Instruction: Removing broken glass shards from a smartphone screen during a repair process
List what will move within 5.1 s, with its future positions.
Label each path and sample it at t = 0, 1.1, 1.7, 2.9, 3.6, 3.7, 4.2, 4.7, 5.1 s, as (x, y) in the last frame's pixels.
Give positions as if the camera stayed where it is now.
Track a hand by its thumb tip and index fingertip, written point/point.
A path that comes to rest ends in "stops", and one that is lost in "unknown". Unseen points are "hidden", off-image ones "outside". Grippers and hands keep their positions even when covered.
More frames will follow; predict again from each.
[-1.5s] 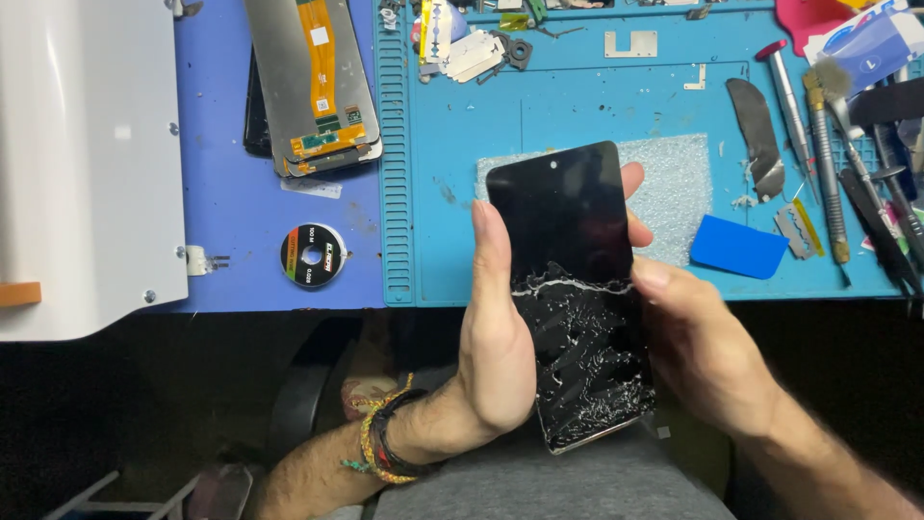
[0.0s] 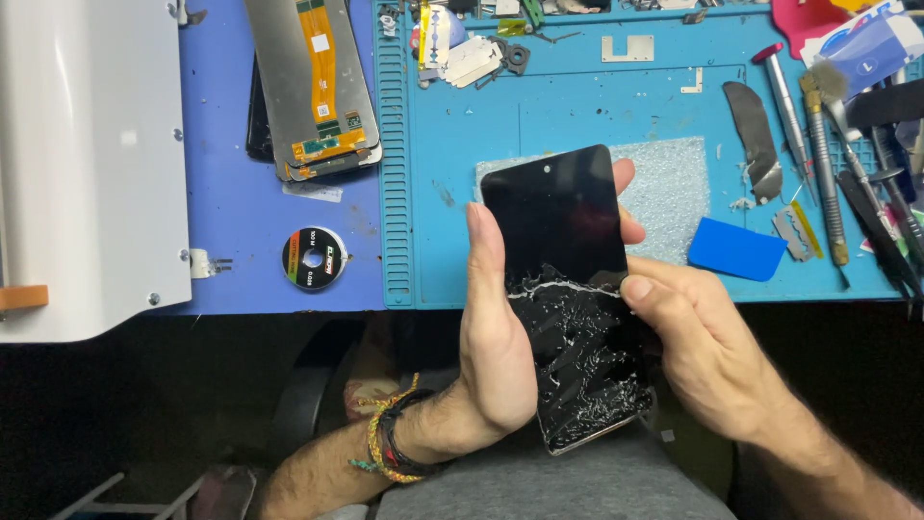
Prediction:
black smartphone screen with residue: (567, 296) (551, 287) (567, 289) (511, 313) (545, 274) (553, 269) (595, 285) (599, 290) (593, 285)
left hand: (479, 206)/(632, 194) (456, 192)/(616, 175) (485, 209)/(628, 176) (397, 216)/(571, 184) (448, 176)/(614, 156) (468, 182)/(624, 162) (521, 289)/(640, 182) (532, 276)/(636, 180) (520, 254)/(647, 199)
right hand: (627, 275)/(627, 330) (615, 278)/(620, 292) (631, 286)/(642, 286) (776, 201)/(790, 212) unknown

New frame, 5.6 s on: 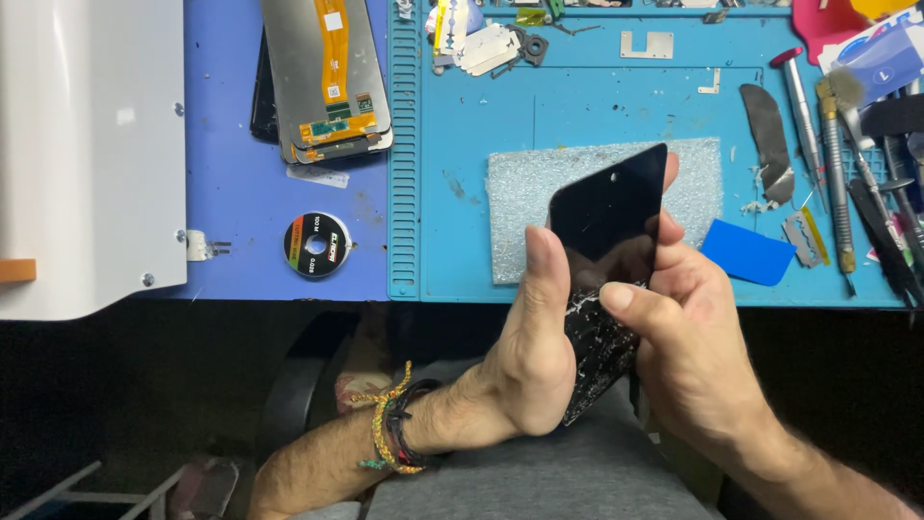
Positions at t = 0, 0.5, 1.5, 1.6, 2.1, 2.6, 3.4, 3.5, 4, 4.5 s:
black smartphone screen with residue: (608, 283) (604, 282) (587, 281) (590, 277) (596, 284) (682, 282) (698, 256) (695, 259) (678, 259) (679, 253)
left hand: (538, 236)/(666, 195) (529, 236)/(663, 198) (514, 208)/(652, 183) (518, 208)/(657, 189) (519, 198)/(609, 204) (706, 264)/(704, 233) (716, 222)/(688, 174) (719, 223)/(682, 165) (674, 221)/(625, 222) (666, 222)/(595, 242)
right hand: (604, 291)/(597, 256) (607, 295)/(588, 274) (601, 288)/(588, 271) (607, 274)/(585, 267) (670, 277)/(588, 242) (744, 259)/(733, 324) (758, 229)/(751, 295) (756, 225)/(746, 292) (750, 229)/(733, 300) (748, 223)/(743, 295)

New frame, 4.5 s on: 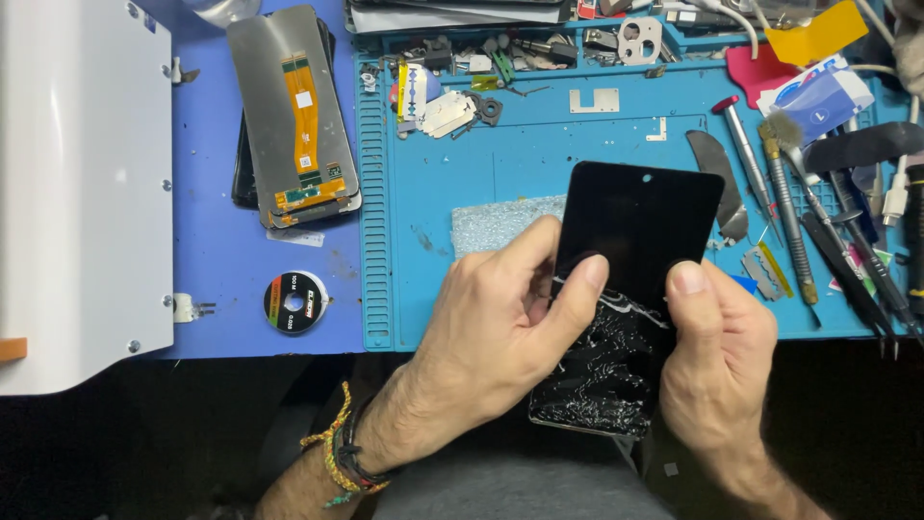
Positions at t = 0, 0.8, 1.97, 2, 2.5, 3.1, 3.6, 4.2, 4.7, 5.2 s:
black smartphone screen with residue: (621, 302) (632, 297) (640, 288) (636, 290) (626, 293) (614, 295) (624, 291) (650, 286) (579, 327) (588, 331)
left hand: (600, 277)/(539, 296) (573, 270)/(552, 299) (573, 268)/(560, 284) (568, 268)/(559, 286) (560, 272)/(550, 299) (554, 269)/(535, 303) (553, 276)/(548, 295) (572, 294)/(578, 304) (503, 227)/(652, 180) (529, 251)/(662, 201)
right hand: (686, 270)/(691, 338) (707, 265)/(726, 337) (713, 265)/(718, 335) (712, 264)/(718, 335) (699, 268)/(698, 330) (678, 260)/(623, 295) (696, 264)/(706, 333) (716, 264)/(730, 334) (628, 301)/(566, 290) (570, 346)/(568, 269)

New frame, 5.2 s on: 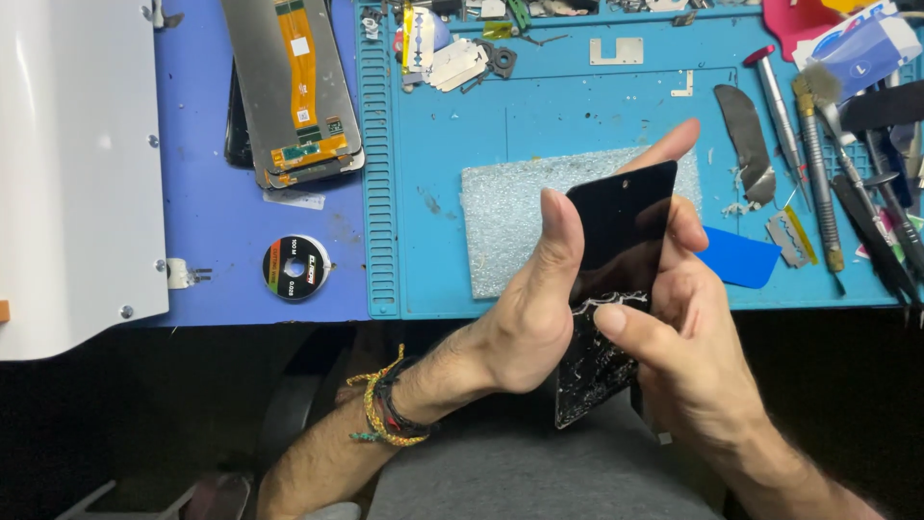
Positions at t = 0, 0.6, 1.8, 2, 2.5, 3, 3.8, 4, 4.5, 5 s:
black smartphone screen with residue: (611, 295) (605, 306) (597, 299) (597, 302) (591, 303) (585, 301) (586, 305) (589, 307) (661, 260) (683, 278)
left hand: (558, 201)/(697, 154) (540, 198)/(700, 157) (519, 175)/(690, 146) (520, 176)/(686, 145) (514, 173)/(680, 140) (515, 173)/(672, 144) (513, 182)/(678, 153) (531, 185)/(682, 146) (576, 197)/(624, 202) (651, 281)/(662, 257)
right hand: (590, 310)/(586, 232) (581, 316)/(592, 236) (571, 301)/(580, 217) (577, 313)/(578, 216) (584, 313)/(582, 215) (572, 309)/(576, 211) (577, 305)/(574, 218) (590, 312)/(579, 228) (724, 252)/(677, 291) (721, 285)/(674, 290)

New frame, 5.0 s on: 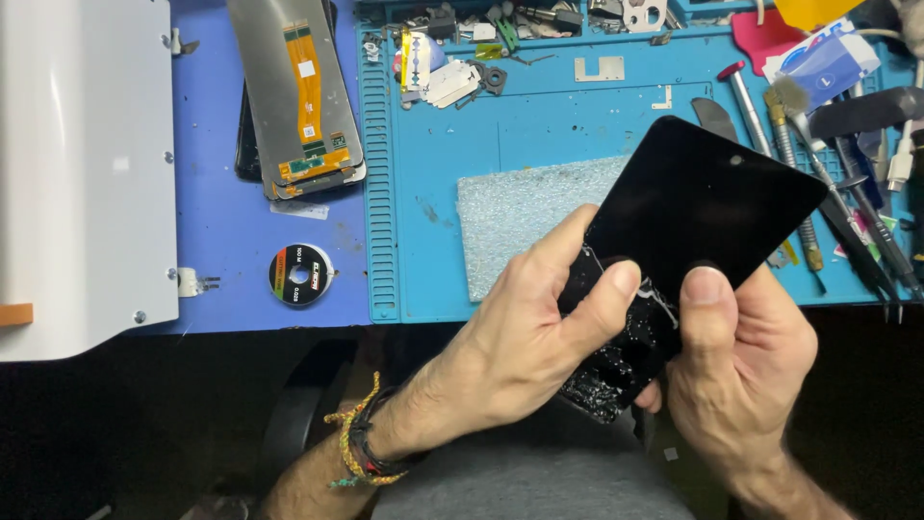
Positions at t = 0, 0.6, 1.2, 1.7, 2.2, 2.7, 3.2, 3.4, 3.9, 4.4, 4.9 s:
black smartphone screen with residue: (664, 269) (666, 270) (671, 266) (670, 273) (677, 265) (673, 273) (678, 275) (689, 271) (680, 277) (686, 271) (678, 280)
left hand: (632, 268)/(644, 250) (616, 283)/(613, 262) (644, 274)/(604, 273) (646, 283)/(583, 269) (645, 281)/(574, 278) (591, 262)/(575, 269) (601, 266)/(579, 277) (588, 254)/(585, 279) (606, 258)/(584, 277) (632, 268)/(600, 257) (600, 268)/(574, 286)
right hand: (699, 274)/(658, 284) (704, 275)/(669, 302) (722, 269)/(681, 243) (725, 263)/(683, 265) (734, 257)/(692, 274) (733, 254)/(705, 295) (746, 247)/(706, 275) (754, 252)/(708, 266) (752, 240)/(738, 301) (757, 244)/(711, 244) (752, 244)/(732, 289)

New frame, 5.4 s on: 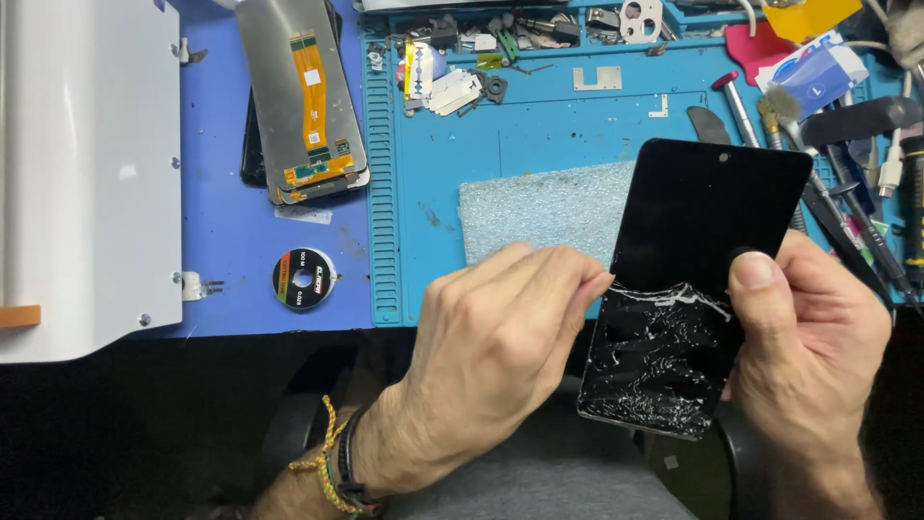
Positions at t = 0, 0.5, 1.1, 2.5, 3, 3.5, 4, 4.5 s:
black smartphone screen with residue: (686, 289) (862, 259) (911, 296) (662, 256) (671, 268) (671, 269) (660, 272) (664, 265)
left hand: (597, 272)/(576, 299) (554, 281)/(505, 325) (724, 205)/(753, 200) (663, 192)/(627, 243) (670, 194)/(625, 254) (670, 196)/(626, 258) (662, 196)/(618, 253) (662, 198)/(619, 255)
right hand: (752, 256)/(732, 281) (883, 254)/(848, 227) outside (650, 260)/(642, 210) (672, 271)/(662, 208) (678, 280)/(655, 208) (671, 278)/(642, 207) (677, 274)/(654, 195)

